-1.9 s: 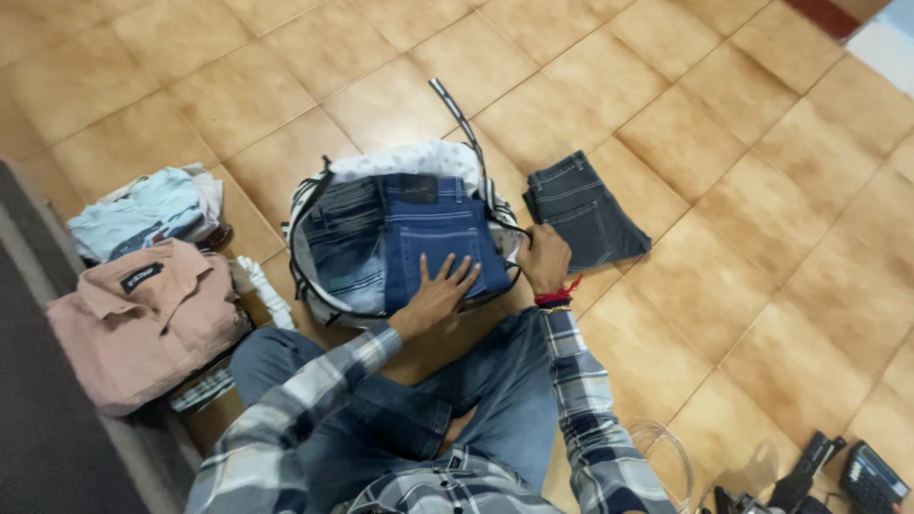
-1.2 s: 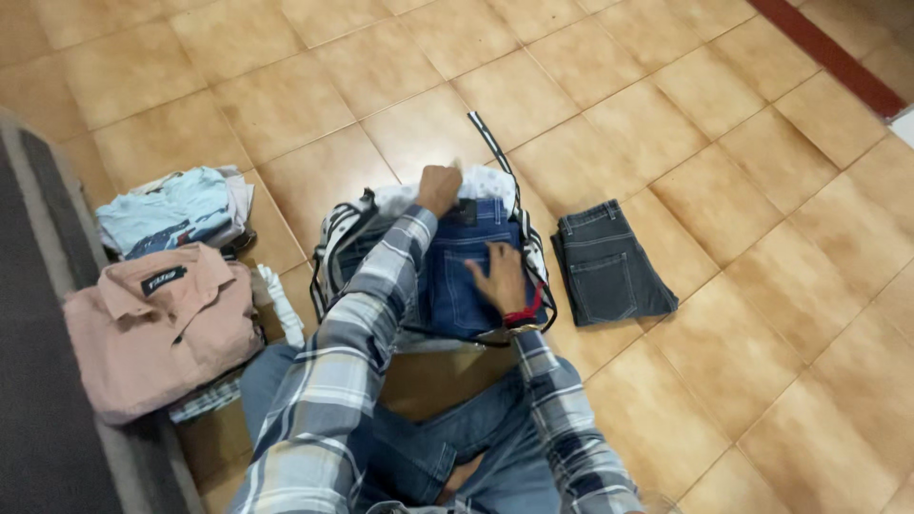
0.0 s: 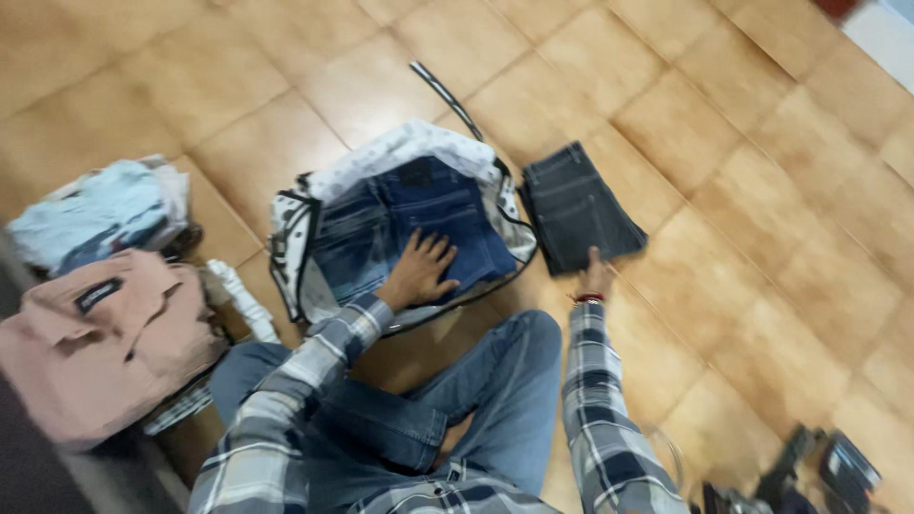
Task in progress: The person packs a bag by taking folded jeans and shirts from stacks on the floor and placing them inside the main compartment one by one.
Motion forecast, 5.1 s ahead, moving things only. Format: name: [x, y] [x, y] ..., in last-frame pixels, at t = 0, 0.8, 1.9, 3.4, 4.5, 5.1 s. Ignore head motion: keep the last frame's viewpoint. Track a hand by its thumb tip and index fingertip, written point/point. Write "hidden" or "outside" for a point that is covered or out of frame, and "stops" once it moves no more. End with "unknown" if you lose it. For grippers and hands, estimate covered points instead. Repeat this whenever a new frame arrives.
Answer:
white polka-dot bag: [400, 231] [400, 231] [400, 231] [392, 227] [375, 244] [375, 244]
folded dark grey jeans: [578, 214] [624, 210] [434, 234] [426, 227] stops
pink collared shirt: [108, 346] [108, 346] [108, 346] [108, 346] [108, 346] [74, 285]
left hand: [456, 283]/[452, 247] [459, 296]/[446, 267] [460, 318]/[453, 291] [463, 251]/[461, 197] [188, 358]/[116, 335] [67, 335]/[29, 301]
right hand: [595, 241]/[603, 250] [632, 230]/[645, 220] [467, 297]/[467, 286] [453, 106]/[461, 109] [430, 242]/[438, 227] [363, 302]/[361, 276]

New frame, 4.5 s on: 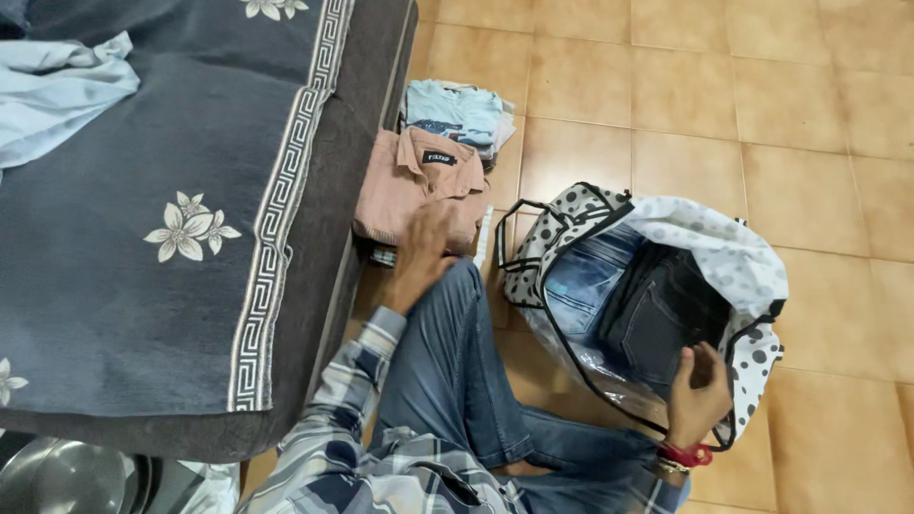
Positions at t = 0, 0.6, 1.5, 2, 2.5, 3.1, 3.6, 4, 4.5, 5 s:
pink collared shirt: [420, 191] [473, 165] [728, 333] [632, 258] [617, 257] [599, 256] stops
black striped shirt: hidden [442, 205] [442, 205] [442, 205] [442, 205] [442, 205] [442, 205] [437, 183] [551, 285] [796, 375]
left hand: [461, 255]/[455, 208] [453, 189]/[468, 159] [623, 214]/[614, 205] [600, 186]/[597, 182] [599, 185]/[603, 178] [567, 207]/[565, 188] [429, 247]/[432, 198] [408, 196]/[428, 174] [579, 248]/[607, 210] [618, 230]/[614, 198]
right hand: [687, 349]/[702, 345] [614, 340]/[631, 323] [756, 335]/[770, 309] [588, 292]/[581, 266] [564, 301]/[559, 272] [574, 242]/[599, 212] [588, 264]/[592, 243] [566, 251]/[582, 224] [560, 268]/[597, 213] [873, 389]/[905, 363]

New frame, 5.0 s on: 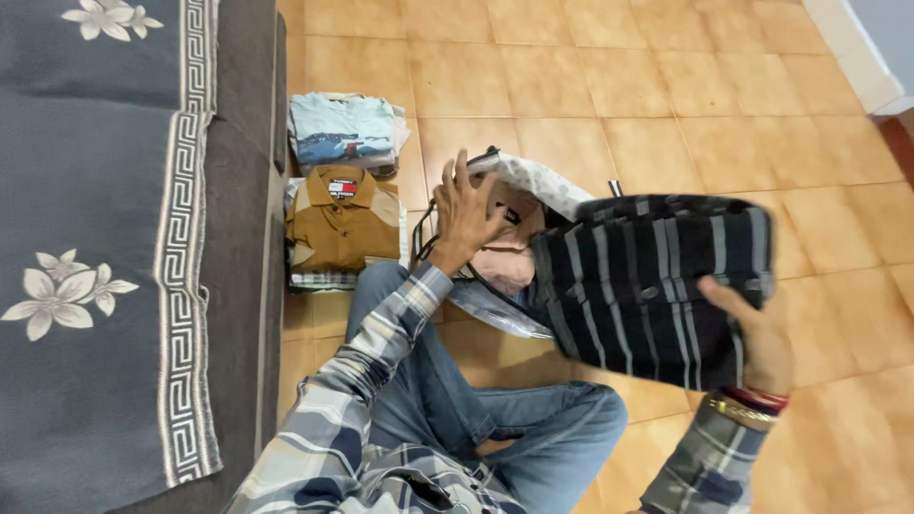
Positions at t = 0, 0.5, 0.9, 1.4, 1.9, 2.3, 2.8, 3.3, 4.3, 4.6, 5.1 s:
white polka-dot bag: [536, 254] [543, 266] [538, 258] [553, 255] [557, 232] [542, 252] [542, 252] [542, 252] [532, 269] [527, 267] [535, 252]
black striped shirt: [654, 288] [504, 205] [504, 219] [507, 217] [506, 220] [506, 244] stops
mustard brown shirt: [343, 223] [343, 223] [343, 223] [343, 223] [343, 223] [343, 223] [331, 218] [387, 180] [595, 295] [604, 299] [588, 287]
left hand: [499, 205]/[488, 177] [461, 195]/[474, 167] [471, 185]/[474, 161] [511, 147]/[502, 154] [533, 113]/[534, 110] [401, 198]/[402, 189] [343, 270]/[349, 221] [373, 174]/[370, 161] [615, 358]/[610, 329] [583, 235]/[585, 214] [605, 191]/[607, 191]
right hand: [702, 283]/[718, 257] [505, 259]/[495, 227] [481, 282]/[480, 243] [486, 235]/[494, 203] [470, 214]/[472, 185] [451, 253]/[455, 227] [452, 261]/[447, 241] [515, 314]/[512, 299] [657, 321]/[661, 326] [609, 296]/[641, 277] [557, 283]/[575, 254]

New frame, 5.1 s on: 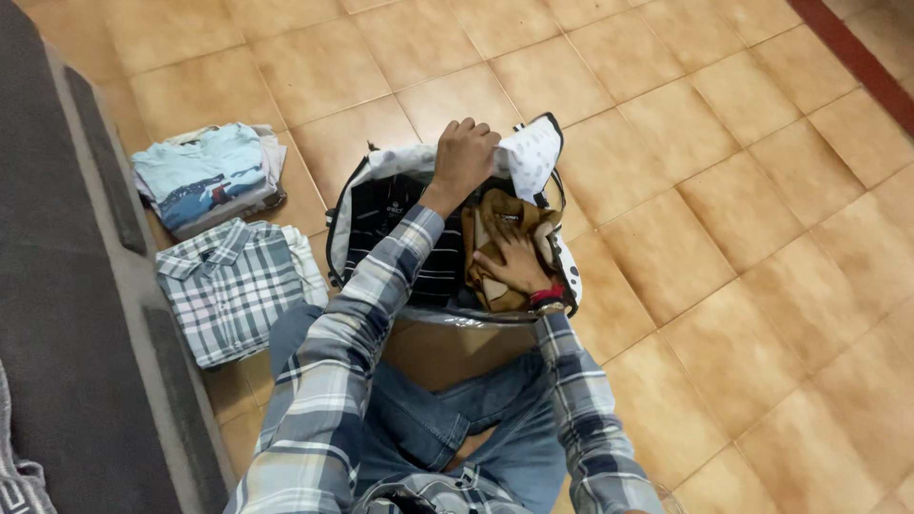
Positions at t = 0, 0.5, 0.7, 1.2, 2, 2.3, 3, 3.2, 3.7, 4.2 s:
white polka-dot bag: [451, 228] [463, 232] [463, 236] [456, 235] [476, 242] [467, 238] [470, 235] [471, 242] [460, 236] [461, 237]
mustard brown shirt: [508, 251] [526, 256] [527, 257] [516, 251] [509, 255] [509, 255] [509, 255] hidden hidden hidden
grey and white plaid shirt: [228, 291] [228, 291] [228, 291] [228, 291] [223, 282] [203, 254] [537, 203] [534, 247] [524, 239] [518, 238]
left hand: [489, 149]/[492, 148] [547, 273]/[553, 246] [537, 285]/[541, 260] [542, 277]/[535, 253] [264, 334]/[257, 291] [213, 278]/[208, 248] [527, 268]/[556, 230] [548, 318]/[563, 281] [556, 279]/[561, 244] [551, 287]/[556, 253]
right hand: [477, 257]/[488, 220] [565, 252]/[587, 219] [577, 271]/[592, 242] [590, 262]/[594, 253] [513, 276]/[524, 262] [555, 268]/[574, 253] [592, 245]/[602, 244] [601, 241]/[607, 248] [579, 186]/[569, 183] [544, 162]/[543, 163]

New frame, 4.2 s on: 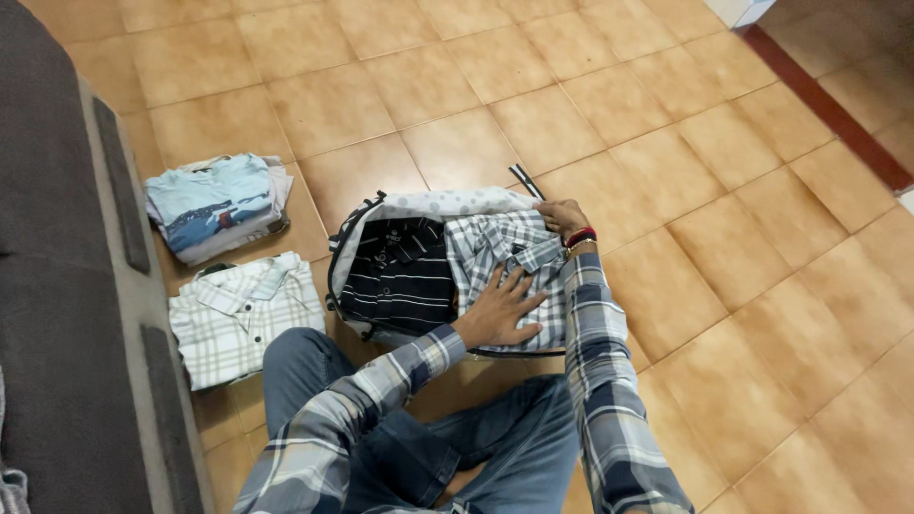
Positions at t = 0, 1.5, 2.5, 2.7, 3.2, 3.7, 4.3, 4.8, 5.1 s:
white polka-dot bag: [454, 271] [482, 257] [482, 257] [482, 257] [482, 257] [493, 268] [476, 258] [484, 263] [479, 240]
grey and white plaid shirt: [506, 277] [528, 271] stops
light blue camouflage T-shirt: [211, 203] [191, 176] [215, 193] [196, 156] [488, 273] [641, 302] [464, 215] [467, 205] [464, 201]
left hand: [539, 326]/[544, 291] [230, 217]/[200, 197] [201, 196]/[185, 212] [209, 139]/[186, 142] [502, 331]/[505, 312] [437, 190]/[415, 188] [456, 72]/[464, 85] [381, 128]/[384, 113] [271, 197]/[266, 193]
right hand: [534, 201]/[534, 201] [556, 268]/[573, 258] [504, 275]/[512, 266] [477, 256]/[489, 243] [533, 295]/[516, 284] [643, 319]/[666, 304] [464, 248]/[451, 217] [434, 233]/[442, 210] [441, 237]/[444, 205]

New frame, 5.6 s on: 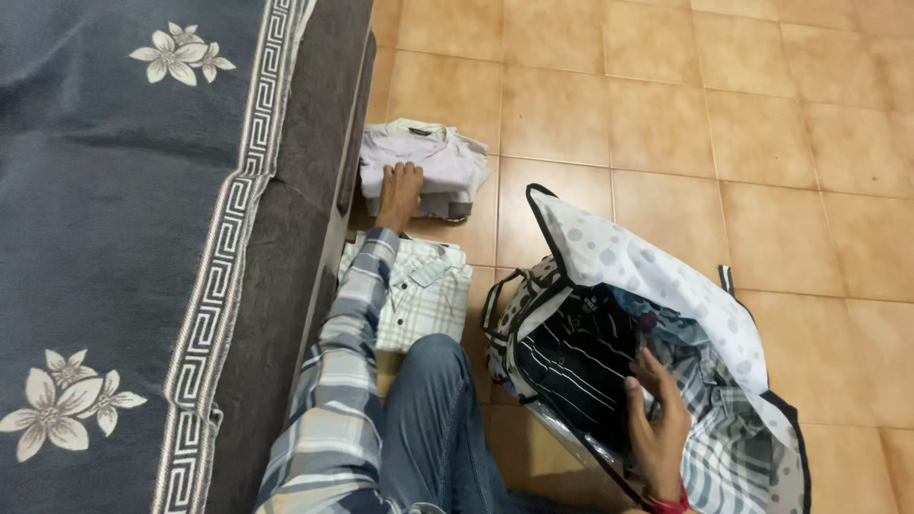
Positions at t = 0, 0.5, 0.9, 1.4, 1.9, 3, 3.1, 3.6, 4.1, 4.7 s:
white polka-dot bag: [650, 364] [650, 364] [650, 364] [630, 359] [640, 367] [661, 371] stops
pale lavender shirt: [420, 166] [529, 460] outside outside [736, 354] [709, 350] stops
light grey buttoned shirt: hidden [425, 194] [425, 194] [425, 194] [425, 194] [425, 194] [425, 173] [428, 171] [592, 361] outside
left hand: [414, 191]/[418, 174] [505, 328]/[516, 324] [699, 463]/[701, 453] [740, 310]/[734, 306] [768, 340]/[771, 334] [414, 213]/[410, 215] [411, 198]/[405, 202] [419, 176]/[399, 180] [581, 357]/[570, 309] [648, 314]/[622, 283]
right hand: [629, 379]/[646, 350] [521, 389]/[567, 324] [649, 509]/[639, 473] outside [654, 328]/[663, 327] [583, 405]/[610, 370] [582, 397]/[608, 363] [607, 383]/[635, 360] [539, 424]/[613, 351] outside

